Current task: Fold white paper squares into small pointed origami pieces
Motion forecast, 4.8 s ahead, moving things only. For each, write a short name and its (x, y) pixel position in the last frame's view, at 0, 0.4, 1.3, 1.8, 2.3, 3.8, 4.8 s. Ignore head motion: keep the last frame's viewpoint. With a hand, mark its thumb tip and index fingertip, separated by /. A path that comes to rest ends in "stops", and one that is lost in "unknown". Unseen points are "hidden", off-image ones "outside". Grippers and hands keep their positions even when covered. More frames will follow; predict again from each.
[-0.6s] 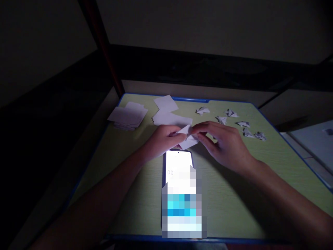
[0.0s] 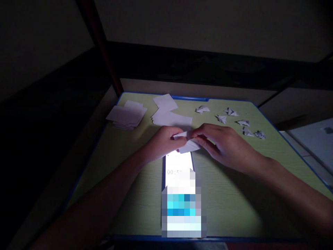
partly folded white paper: (187, 142) (188, 142) (188, 143) (187, 140) (186, 135) (183, 134) (183, 135)
right hand: (194, 141)/(190, 141) (194, 140)/(190, 140) (194, 140)/(190, 140) (191, 136)/(191, 136) (189, 130)/(190, 135) (187, 128)/(188, 135) (186, 127)/(187, 136)

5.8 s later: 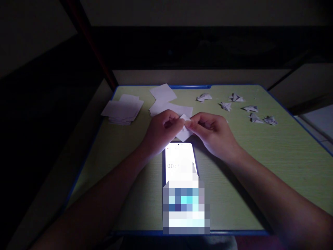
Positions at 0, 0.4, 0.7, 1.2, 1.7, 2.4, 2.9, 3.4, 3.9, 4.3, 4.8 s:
partly folded white paper: (184, 128) (183, 132) (183, 131) (185, 131) (187, 134) (190, 133) (190, 134) (186, 133) (191, 124) stops
left hand: (182, 123)/(178, 127) (182, 121)/(180, 126) (183, 119)/(180, 124) (185, 121)/(181, 125) (187, 122)/(183, 128) (191, 127)/(186, 130) (190, 126)/(187, 129) (186, 122)/(182, 128) (184, 125)/(187, 121) (182, 131)/(189, 118) (186, 125)/(187, 123)
right hand: (183, 124)/(189, 132) (184, 126)/(188, 135) (183, 127)/(186, 133) (183, 128)/(188, 134) (185, 128)/(193, 136) (193, 122)/(197, 132) (193, 125)/(197, 131) (183, 129)/(187, 133) (192, 119)/(195, 126) stops

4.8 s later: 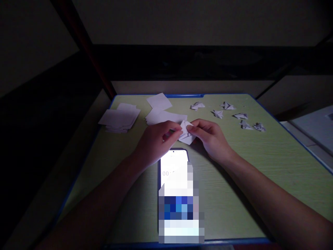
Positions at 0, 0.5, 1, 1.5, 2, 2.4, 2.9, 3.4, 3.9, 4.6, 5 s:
partly folded white paper: (186, 133) (183, 138) (182, 136) (184, 136) (182, 139) (183, 138) (184, 138) (183, 138) (184, 138) (185, 141) (185, 142)
left hand: (180, 133)/(181, 131) (178, 132)/(177, 134) (176, 130)/(179, 126) (179, 131)/(179, 133) (181, 131)/(179, 135) (180, 132)/(180, 135) (183, 137)/(180, 134) (182, 139)/(183, 133) stops
right hand: (186, 127)/(188, 134) (182, 134)/(184, 138) (178, 139)/(183, 143) (179, 139)/(182, 142) (180, 136)/(185, 143) (182, 132)/(184, 139) (183, 131)/(184, 140) (180, 132)/(186, 137) (183, 131)/(186, 136) stops

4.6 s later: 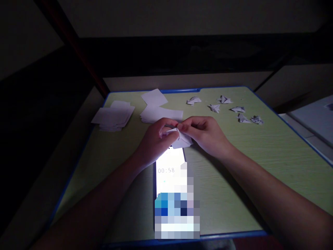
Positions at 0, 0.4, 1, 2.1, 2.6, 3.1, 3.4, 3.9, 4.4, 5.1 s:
left hand: (179, 135)/(179, 128) (180, 137)/(180, 127) (180, 134)/(179, 121) (176, 129)/(174, 132) (175, 130)/(175, 133) (175, 129)/(174, 133) (175, 127)/(174, 133) (174, 127)/(174, 133) (173, 125)/(172, 134) (172, 126)/(171, 135)

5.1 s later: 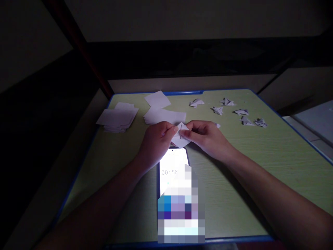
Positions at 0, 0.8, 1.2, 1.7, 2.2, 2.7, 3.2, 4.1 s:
partly folded white paper: (181, 135) (184, 135) (181, 132) (182, 135) (182, 137) (183, 139) (169, 125) (166, 125)
left hand: (176, 128)/(175, 137) (176, 130)/(176, 134) (177, 128)/(174, 132) (180, 132)/(177, 137) (181, 134)/(177, 140) (180, 134)/(178, 138) (165, 122)/(161, 123) (163, 123)/(161, 124)
right hand: (178, 135)/(185, 139) (180, 134)/(183, 137) (183, 130)/(188, 136) (184, 130)/(192, 138) (182, 131)/(185, 134) (183, 131)/(186, 135) (178, 142)/(179, 126) (183, 203)/(159, 152)

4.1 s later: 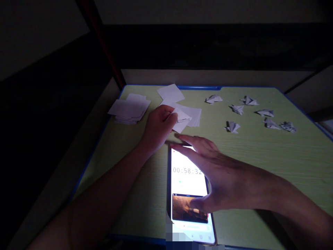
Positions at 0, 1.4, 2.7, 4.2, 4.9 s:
partly folded white paper: (180, 119) (180, 120) (179, 125) (197, 132) (196, 132)
left hand: (177, 117)/(175, 118) (176, 118)/(174, 119) (177, 115)/(175, 120) (197, 126)/(191, 134) (196, 130)/(193, 137)
right hand: (195, 203)/(172, 147) (197, 203)/(172, 148) (196, 188)/(174, 145) (199, 127)/(204, 134) (202, 126)/(209, 121)

